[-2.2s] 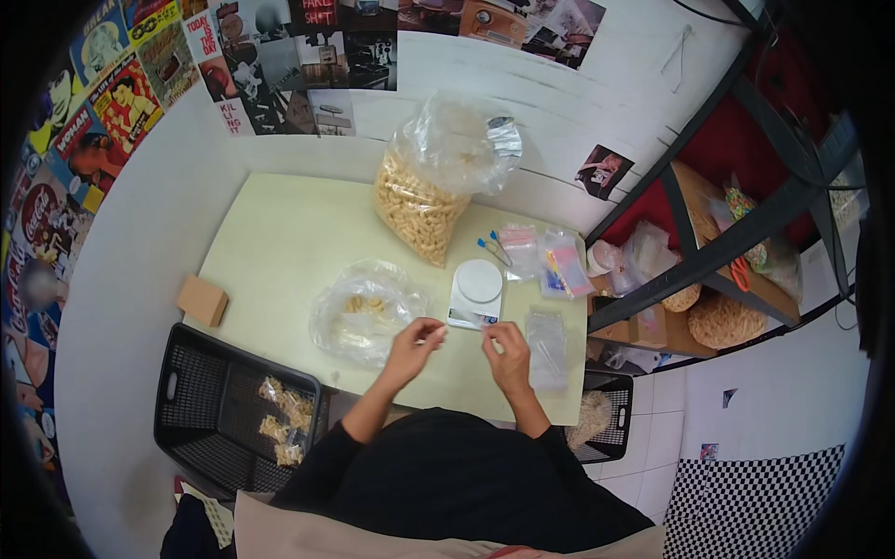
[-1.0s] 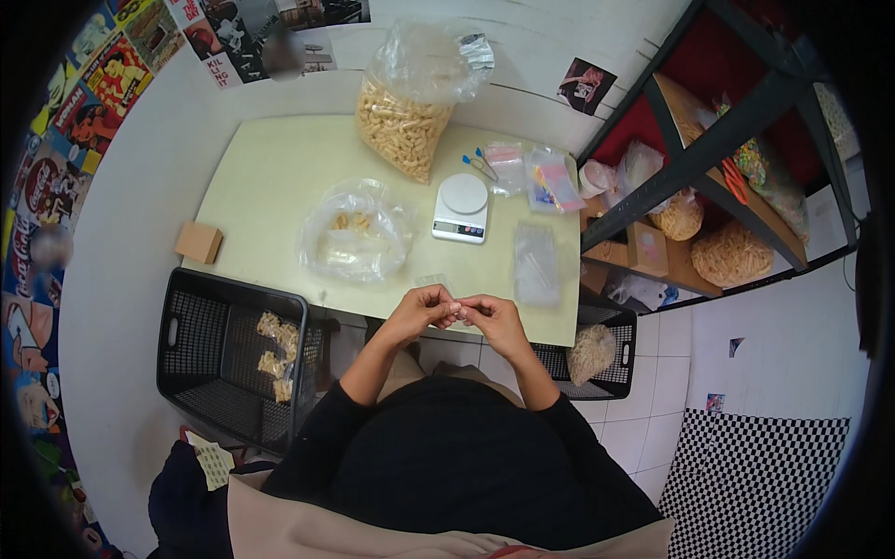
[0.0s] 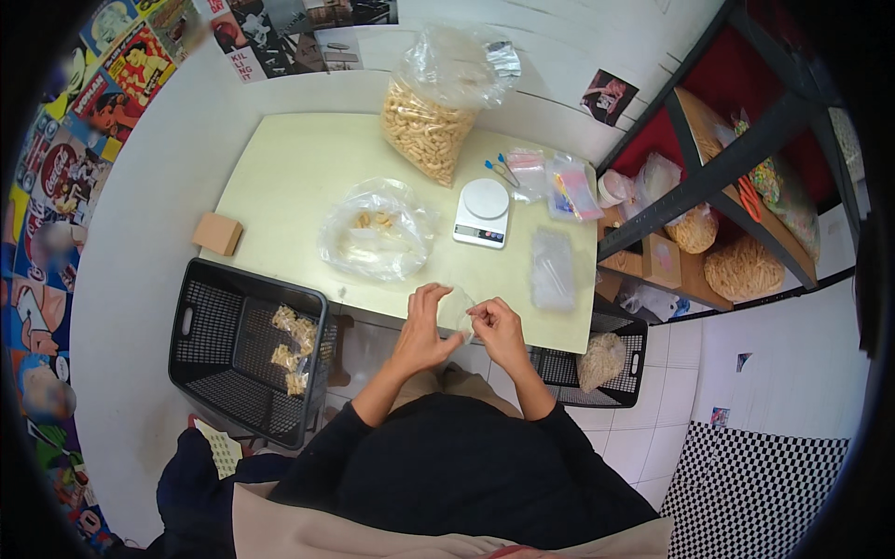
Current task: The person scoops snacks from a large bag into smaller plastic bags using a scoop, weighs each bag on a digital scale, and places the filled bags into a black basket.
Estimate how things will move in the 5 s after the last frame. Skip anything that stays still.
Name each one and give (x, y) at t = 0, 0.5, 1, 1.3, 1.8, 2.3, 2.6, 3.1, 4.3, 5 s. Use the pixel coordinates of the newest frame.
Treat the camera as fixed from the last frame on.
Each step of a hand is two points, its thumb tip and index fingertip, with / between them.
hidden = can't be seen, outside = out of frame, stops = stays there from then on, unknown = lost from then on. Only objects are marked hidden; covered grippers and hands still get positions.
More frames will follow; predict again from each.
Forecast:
small clear plastic bag: (456, 312) (423, 310) (393, 299) (373, 291) (348, 267) (361, 207) (410, 143) (431, 143) (379, 209) (396, 210)
translucent plastic scoop: hidden hidden hidden hidden (398, 239) (452, 122) (471, 80) hidden (485, 108) (390, 187)
left hand: (462, 335)/(447, 289) (432, 330)/(421, 283) (400, 318)/(390, 287) (387, 304)/(368, 279) (365, 271)/(340, 254) (379, 212)/(357, 196) (428, 153)/(409, 137) (448, 148)/(429, 135) (395, 219)/(374, 192) (407, 218)/(390, 193)
right hand: (476, 318)/(473, 314) (436, 300)/(440, 301) (396, 315)/(393, 298) (379, 282)/(381, 274) (403, 245)/(406, 238) (482, 126)/(477, 125) (489, 76)/(486, 75) (442, 98)/(441, 93) (514, 112)/(511, 117) (402, 189)/(406, 185)

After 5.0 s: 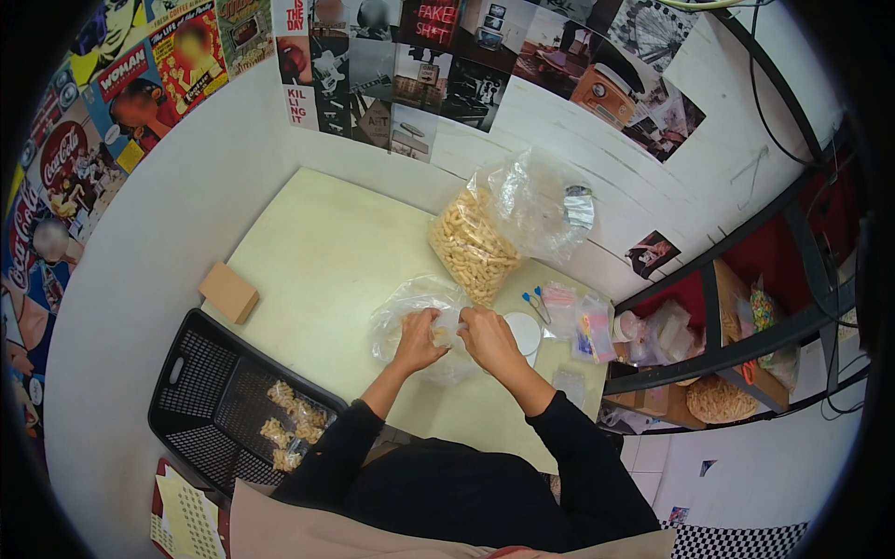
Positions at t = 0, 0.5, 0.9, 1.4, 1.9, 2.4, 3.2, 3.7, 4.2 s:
small clear plastic bag: (441, 335) (449, 319) (472, 268) (484, 265) (485, 271) (461, 309) (441, 330) (439, 322) (415, 338)
translucent plastic scoop: (450, 323) (567, 242) (521, 210) (532, 212) (544, 214) (556, 216) (465, 326) (457, 308) (465, 364)
left hand: (450, 345)/(438, 316) (466, 332)/(447, 302) (489, 281)/(472, 254) (498, 277)/(483, 254) (499, 284)/(485, 260) (475, 327)/(461, 294) (451, 344)/(440, 312) (452, 335)/(432, 304) (430, 353)/(413, 322)
right hand: (463, 329)/(467, 325) (588, 252)/(586, 246) (526, 208)/(524, 202) (516, 197)/(502, 204) (530, 206)/(525, 204) (583, 228)/(577, 225) (492, 315)/(485, 315) (483, 304)/(480, 299) (486, 360)/(484, 358)

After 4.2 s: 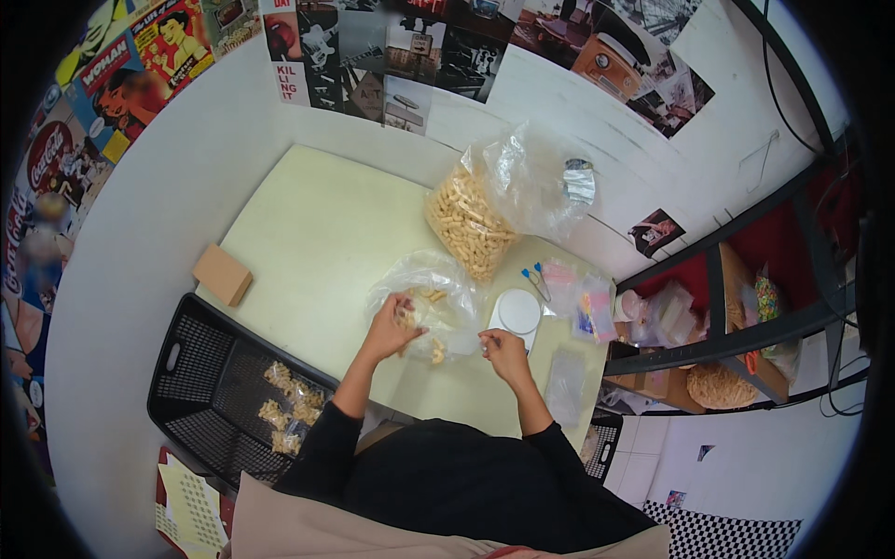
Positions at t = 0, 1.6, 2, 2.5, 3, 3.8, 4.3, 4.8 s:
small clear plastic bag: (411, 316) (445, 312) (445, 295) (487, 244) (484, 250) (448, 290) (446, 301) (439, 297)
translucent plastic scoop: (463, 342) (471, 309) (544, 227) hidden hidden (568, 217) (464, 296) (458, 287)
left hand: (427, 331)/(409, 299) (461, 326)/(446, 289) (465, 315)/(447, 275) (502, 263)/(491, 235) (498, 265)/(487, 240) (462, 309)/(449, 271) (454, 317)/(444, 279) (448, 317)/(437, 282)
right hand: (485, 338)/(482, 336) (508, 313)/(504, 303) (574, 253)/(569, 239) (529, 186)/(525, 183) (515, 173)/(505, 173) (603, 235)/(594, 228) (494, 291)/(487, 288) (491, 292)/(483, 285)

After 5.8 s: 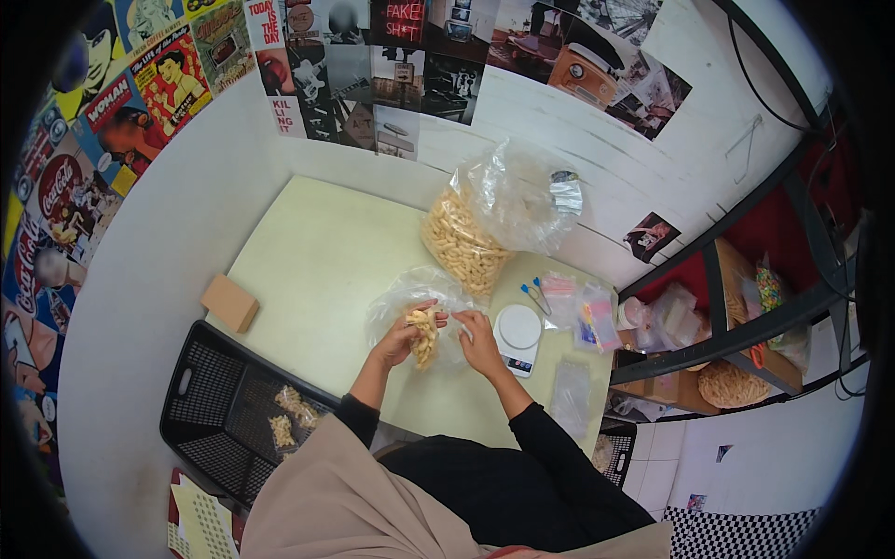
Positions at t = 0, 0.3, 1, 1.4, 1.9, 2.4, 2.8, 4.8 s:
small clear plastic bag: (424, 337) (430, 345) (435, 354) (425, 358) (424, 360) (425, 366) (423, 366) (522, 327)
left hand: (423, 334)/(436, 302) (431, 335)/(447, 315) (437, 334)/(442, 329) (424, 339)/(430, 334) stops
right hand: (457, 336)/(453, 315) (448, 330)/(448, 321) (451, 332)/(459, 326) (439, 336)/(444, 326) (434, 335)/(437, 326) (434, 327)/(434, 325) (441, 321)/(445, 310) (541, 341)/(537, 349)

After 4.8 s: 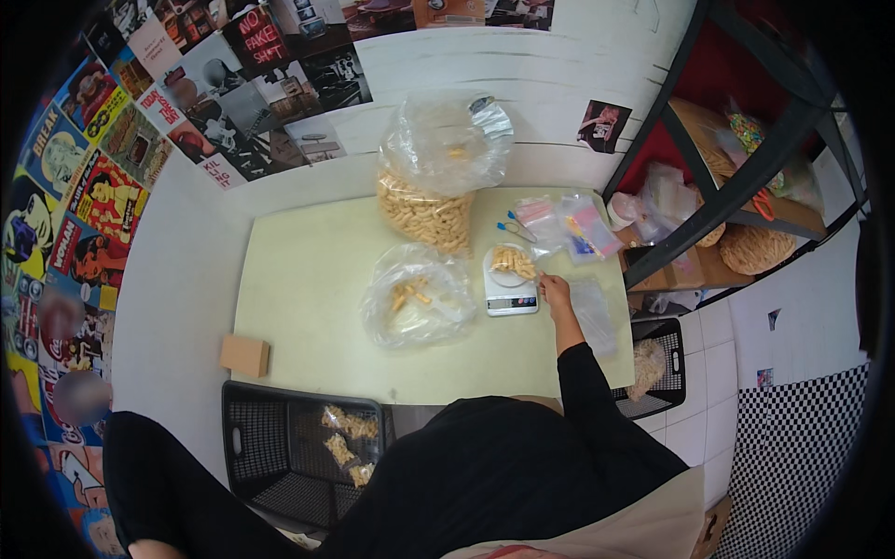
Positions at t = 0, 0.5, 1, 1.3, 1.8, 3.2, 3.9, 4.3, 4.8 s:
small clear plastic bag: (515, 264) (525, 262) (432, 329) (430, 345) (429, 345) (395, 347) (407, 301) (408, 300) (414, 322)
translucent plastic scoop: hidden hidden hidden hidden hidden (439, 302) (409, 287) (408, 284) (433, 286)
right hand: (538, 271)/(538, 280) (526, 267)/(529, 264) (441, 336)/(445, 329) (431, 333)/(437, 334) (432, 333)/(437, 328) (459, 302)/(452, 301) (441, 305)/(429, 292) (441, 299)/(429, 288) (449, 292)/(440, 277)

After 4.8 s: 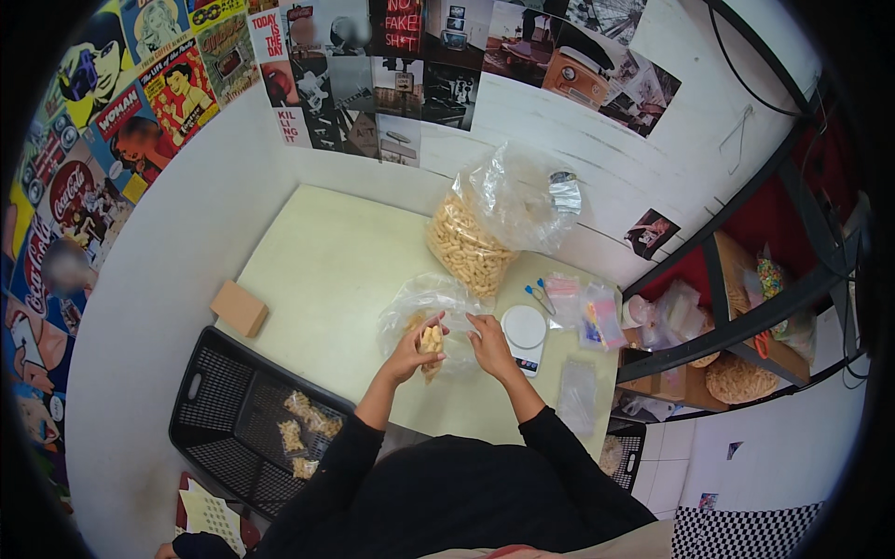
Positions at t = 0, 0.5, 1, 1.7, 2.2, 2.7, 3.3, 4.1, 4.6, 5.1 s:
small clear plastic bag: (431, 347) (441, 369) (434, 405) (292, 428) (315, 438) hidden hidden hidden hidden hidden
translucent plastic scoop: (454, 320) hidden hidden (434, 321) stops
small clear plastic bag: hidden hidden hidden (577, 397) (576, 397) (577, 405) (577, 405) (574, 403) (549, 402) (517, 371)
left hand: (445, 357)/(444, 317) (447, 365)/(450, 352) (421, 382)/(424, 379) (304, 431)/(303, 428) (327, 443)/(329, 439) (295, 381)/(292, 376) (302, 388)/(301, 382) (548, 408)/(553, 399) (545, 400)/(550, 399) (508, 386)/(510, 356)
right hand: (470, 332)/(467, 315) (457, 359)/(457, 353) (471, 388)/(472, 382) (586, 408)/(588, 407) (589, 410)/(592, 409) (589, 414)/(590, 411) (590, 413)/(591, 408) (595, 401)/(600, 399) (542, 407)/(546, 403) (522, 391)/(525, 383)

